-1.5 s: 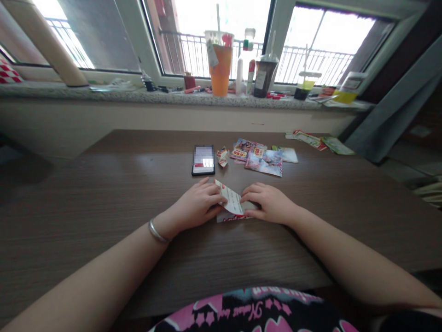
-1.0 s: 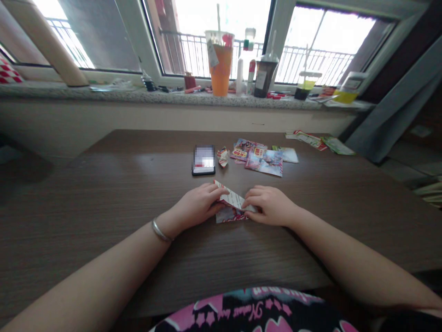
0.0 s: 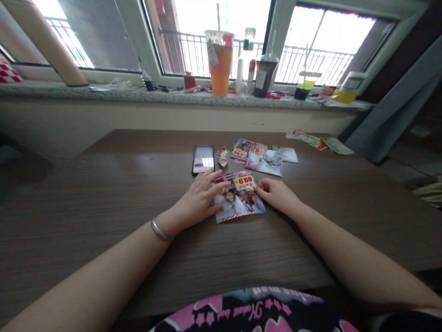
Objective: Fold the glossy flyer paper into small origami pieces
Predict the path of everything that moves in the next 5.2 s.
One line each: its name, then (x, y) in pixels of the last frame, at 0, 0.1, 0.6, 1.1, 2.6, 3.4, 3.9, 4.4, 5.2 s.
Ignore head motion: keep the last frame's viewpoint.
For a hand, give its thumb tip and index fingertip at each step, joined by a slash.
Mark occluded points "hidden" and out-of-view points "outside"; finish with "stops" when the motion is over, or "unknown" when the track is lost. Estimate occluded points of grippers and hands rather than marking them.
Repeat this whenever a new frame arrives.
left hand: (220, 205)/(229, 185) (220, 204)/(232, 191) (222, 209)/(234, 206) (224, 211)/(234, 202) (224, 229)/(233, 202) (231, 207)/(227, 213) (225, 201)/(221, 207) (220, 199)/(215, 204) (222, 197)/(215, 201)
right hand: (254, 189)/(259, 194) (255, 190)/(259, 194) (253, 194)/(260, 200) (251, 198)/(258, 199) (247, 206)/(241, 206) (244, 213)/(240, 214) (245, 208)/(242, 205) stops

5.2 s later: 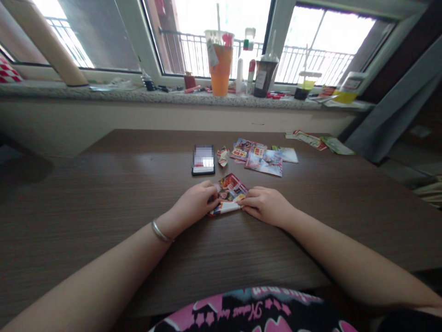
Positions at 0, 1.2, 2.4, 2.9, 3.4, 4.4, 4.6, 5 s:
left hand: (221, 199)/(214, 203) (223, 205)/(226, 202) (229, 214)/(236, 200) (231, 217)/(237, 201) (229, 215)/(239, 202) (228, 216)/(237, 204) stops
right hand: (243, 208)/(238, 206) (244, 201)/(240, 199) (247, 200)/(247, 202) (248, 201)/(248, 202) (246, 204)/(241, 203) (253, 202)/(251, 205) (256, 201)/(254, 204) (262, 201)/(259, 204)

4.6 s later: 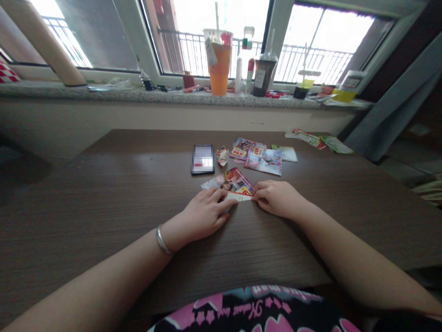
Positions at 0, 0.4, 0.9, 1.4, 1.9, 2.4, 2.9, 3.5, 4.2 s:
left hand: (229, 214)/(238, 203) (227, 214)/(237, 203) (226, 214)/(236, 204) (228, 214)/(238, 203) (233, 212)/(243, 200) (226, 210)/(232, 205) (216, 206)/(229, 205) (209, 205)/(220, 211) (219, 207)/(227, 201)
right hand: (257, 199)/(255, 202) (263, 199)/(259, 202) (268, 199)/(264, 202) (253, 200)/(248, 201) (248, 203)/(243, 203) (248, 203)/(245, 205) (250, 204)/(247, 205) stops

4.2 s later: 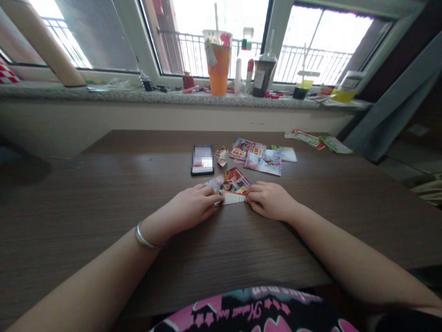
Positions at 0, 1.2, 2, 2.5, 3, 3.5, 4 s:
glossy square flyer sheet: (232, 187) (230, 201) (235, 194) (240, 193) (244, 193) (244, 195) (250, 193)
left hand: (217, 207)/(225, 201) (218, 201)/(224, 197) (225, 214)/(228, 202) (225, 223)/(233, 195) (229, 229)/(239, 201) (225, 222)/(239, 207) (225, 222)/(239, 206)
right hand: (249, 202)/(247, 203) (248, 223)/(236, 206) (246, 210)/(242, 210) (246, 198)/(249, 202) (249, 195)/(253, 197) (251, 194)/(254, 195) (255, 192)/(260, 194)

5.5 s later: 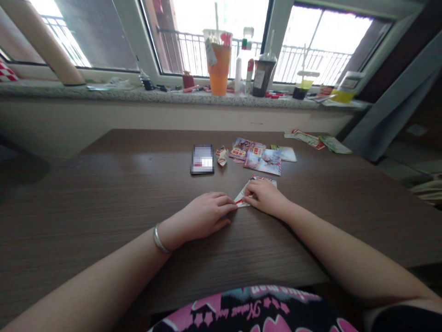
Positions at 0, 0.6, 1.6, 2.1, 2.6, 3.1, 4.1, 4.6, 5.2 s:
glossy square flyer sheet: (246, 194) (245, 195) (245, 195) (246, 196) (241, 187) (240, 186) (239, 188) stops
left hand: (230, 221)/(240, 209) (230, 217)/(237, 210) (221, 214)/(232, 214) (221, 213)/(232, 211) (231, 226)/(239, 214) (231, 223)/(239, 216) (228, 225)/(236, 219) stops
right hand: (242, 199)/(248, 199) (242, 198)/(247, 199) (243, 199)/(248, 199) (244, 201)/(249, 200) (242, 198)/(245, 192) (239, 204)/(245, 198) (245, 196)/(251, 190) (251, 187)/(256, 186) (255, 183)/(257, 184)

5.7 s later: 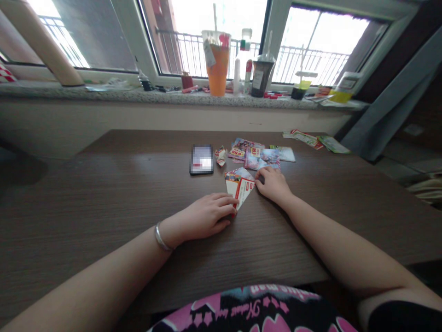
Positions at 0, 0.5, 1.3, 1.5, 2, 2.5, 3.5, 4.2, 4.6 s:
glossy square flyer sheet: (240, 186) (240, 186) (235, 195) stops
left hand: (230, 223)/(237, 216) (229, 222)/(236, 217) (229, 213)/(235, 191) (229, 210)/(235, 189) (228, 210)/(225, 184) (227, 207)/(222, 178) (221, 197)/(226, 194) (215, 200)/(220, 195) (209, 200)/(212, 195)
right hand: (256, 179)/(256, 179) (259, 179)/(255, 179) (244, 194)/(237, 184) (244, 192)/(238, 180) (246, 192)/(242, 186) (245, 203)/(233, 192) (247, 204)/(234, 190) (252, 205)/(240, 192) (257, 200)/(245, 193)

